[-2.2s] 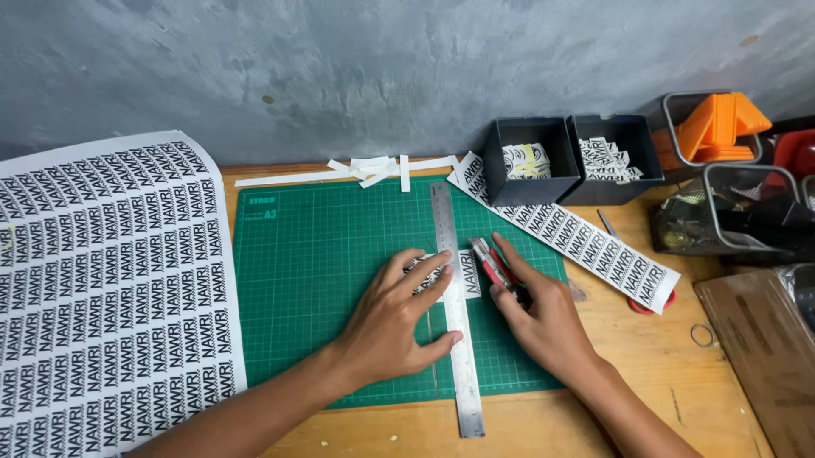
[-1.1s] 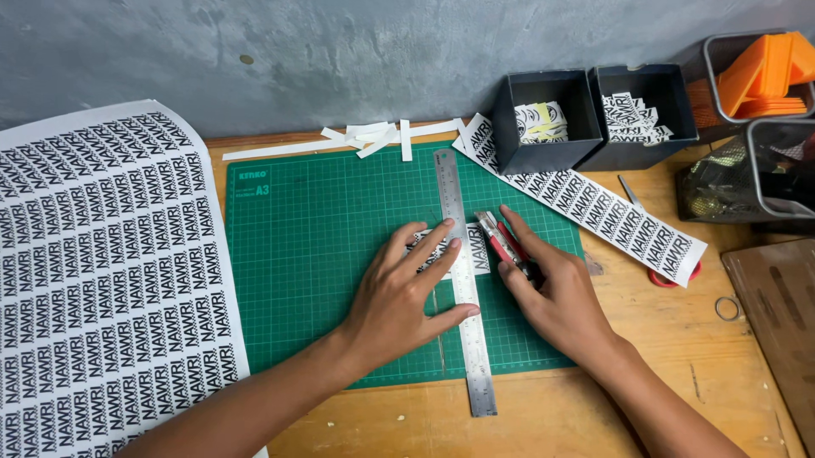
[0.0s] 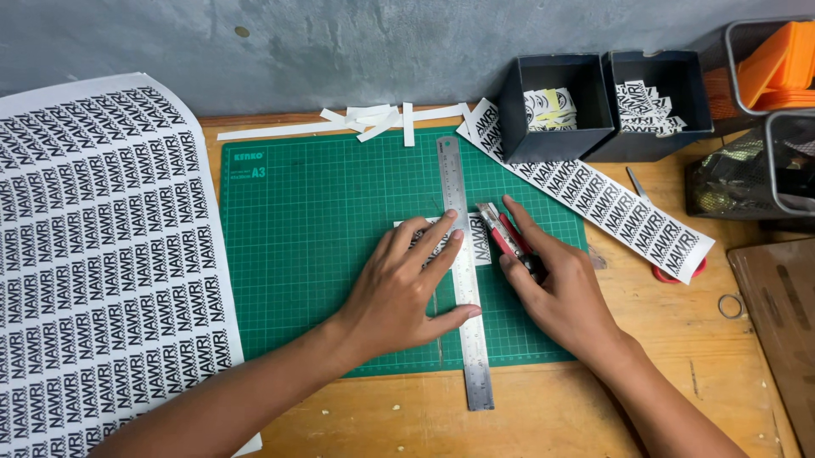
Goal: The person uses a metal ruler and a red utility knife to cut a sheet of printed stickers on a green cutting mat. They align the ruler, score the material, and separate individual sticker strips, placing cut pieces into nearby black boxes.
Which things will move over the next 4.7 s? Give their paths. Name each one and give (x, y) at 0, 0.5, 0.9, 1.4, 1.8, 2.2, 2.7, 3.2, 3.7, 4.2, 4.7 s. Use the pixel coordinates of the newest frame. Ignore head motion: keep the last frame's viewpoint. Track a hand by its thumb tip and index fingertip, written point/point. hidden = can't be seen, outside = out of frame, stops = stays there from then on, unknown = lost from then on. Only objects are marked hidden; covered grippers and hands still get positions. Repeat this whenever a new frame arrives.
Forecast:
red utility knife: (506, 238) (505, 238) (505, 238) (505, 238) (504, 238) (504, 239) (505, 238) (504, 238) (505, 238) (505, 238) (522, 230)

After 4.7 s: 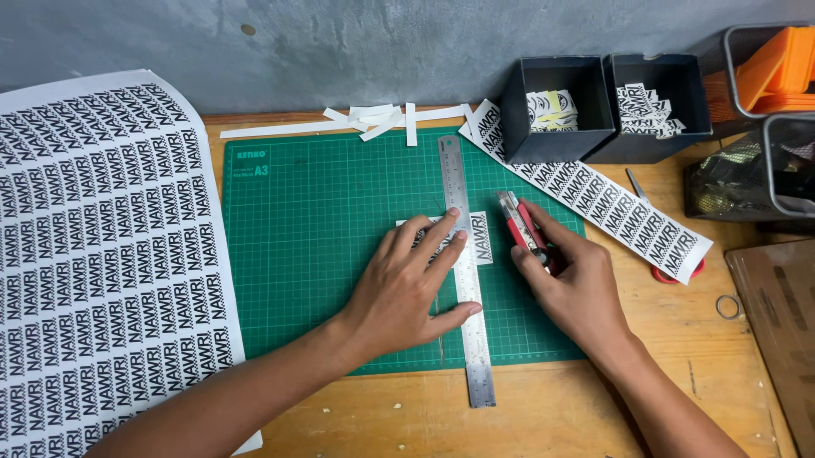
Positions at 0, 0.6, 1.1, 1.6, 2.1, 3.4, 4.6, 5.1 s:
red utility knife: (523, 230) (517, 229) (516, 234) (490, 246) (485, 247) (486, 298) (546, 279) (662, 154)
short printed sticker strip: (444, 240) (443, 244) (443, 244) (438, 245) (439, 246) (423, 243) (434, 241) (437, 242)
single NAWRI sticker: hidden hidden hidden hidden hidden (505, 255) (526, 220) (654, 103)
left hand: (476, 305)/(462, 239) (473, 306)/(462, 243) (474, 306)/(462, 241) (472, 308)/(460, 241) (474, 310)/(460, 241) (476, 307)/(460, 244) (475, 309)/(515, 220) (591, 179)/(644, 106)
right hand: (523, 252)/(525, 209) (518, 254)/(520, 205) (513, 255)/(519, 209) (496, 267)/(493, 217) (498, 269)/(491, 215) (494, 332)/(495, 272) (543, 290)/(523, 225) (665, 166)/(668, 106)

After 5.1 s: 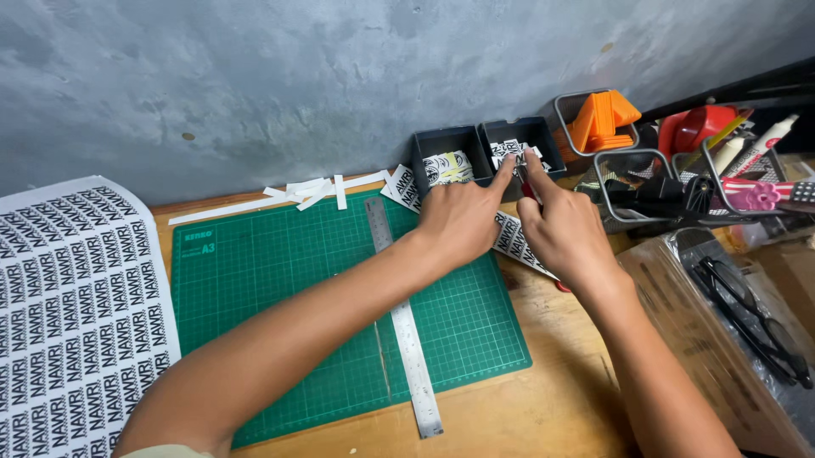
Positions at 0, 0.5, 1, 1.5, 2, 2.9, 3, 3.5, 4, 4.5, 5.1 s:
red utility knife: (528, 192) (474, 274) (426, 278) stops
left hand: (488, 218)/(511, 158) (402, 293)/(417, 255) (376, 304)/(376, 273) (376, 306)/(389, 273) (391, 317)/(391, 282) (401, 328)/(389, 282) stops
right hand: (530, 200)/(526, 157) (474, 289)/(462, 231) (427, 297)/(423, 243) stops

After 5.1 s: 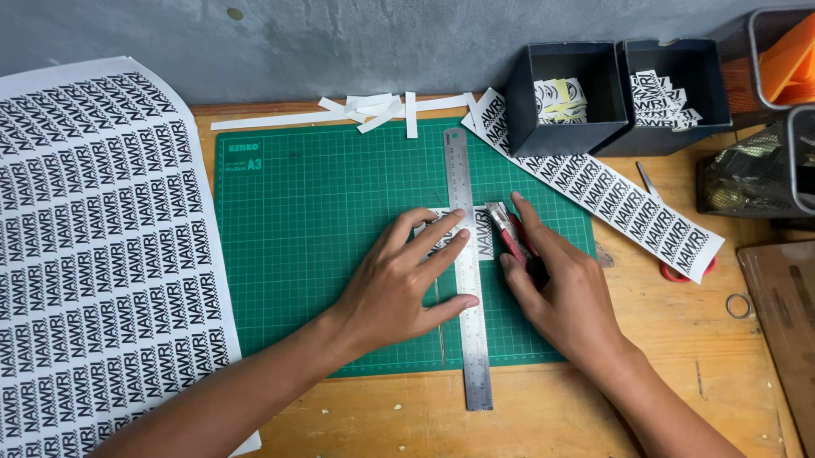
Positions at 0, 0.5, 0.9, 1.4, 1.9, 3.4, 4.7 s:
right hand: (508, 261)/(515, 198) (505, 261)/(516, 196) (502, 261)/(514, 196) (504, 261)/(515, 197) (511, 248)/(526, 193) (492, 255)/(527, 185) (489, 252)/(526, 184)

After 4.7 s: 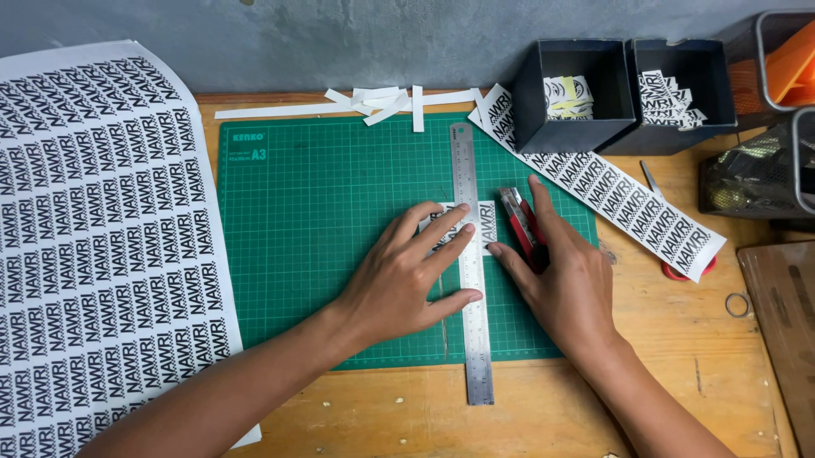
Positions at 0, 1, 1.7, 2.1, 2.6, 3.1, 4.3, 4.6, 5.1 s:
red utility knife: (525, 228) (524, 228) (522, 226) (524, 225) (505, 236) (490, 236) (530, 249) (497, 211) (499, 222)
single NAWRI sticker: hidden hidden hidden hidden hidden hidden (448, 176) (466, 174) (474, 182)
left hand: (477, 290)/(473, 233) (474, 290)/(471, 234) (476, 291)/(471, 232) (478, 291)/(471, 232) (478, 299)/(469, 234) (474, 301)/(469, 238) (481, 306)/(465, 208) (481, 308)/(463, 193) (485, 305)/(486, 196)
right hand: (494, 248)/(533, 180) (493, 249)/(531, 180) (507, 243)/(523, 190) (515, 239)/(527, 197) (507, 264)/(510, 209) (502, 265)/(495, 205) (530, 280)/(531, 219) (496, 237)/(493, 177) (503, 240)/(482, 183)

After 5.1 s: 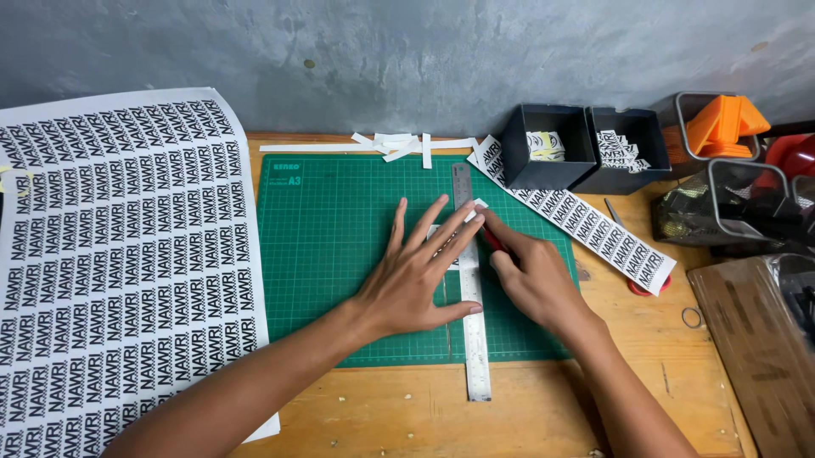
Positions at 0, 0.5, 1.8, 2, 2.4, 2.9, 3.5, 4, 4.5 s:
red utility knife: (494, 242) (569, 242) (558, 211) (509, 236) (498, 241) stops
single NAWRI sticker: (474, 209) (531, 161) (617, 154) stops
left hand: (484, 307)/(485, 215) (473, 297)/(494, 244) (477, 241)/(488, 226) (474, 304)/(481, 254) (473, 304)/(466, 265) (469, 302)/(467, 252) (474, 309)/(468, 251) (477, 311)/(473, 247) (480, 319)/(477, 255)
right hand: (498, 255)/(480, 211) (574, 219)/(536, 170) (556, 233)/(560, 172) (510, 259)/(508, 201) (500, 265)/(498, 208) (490, 259)/(499, 204) (484, 255)/(510, 204) (476, 256)/(510, 201) (482, 265)/(507, 204)

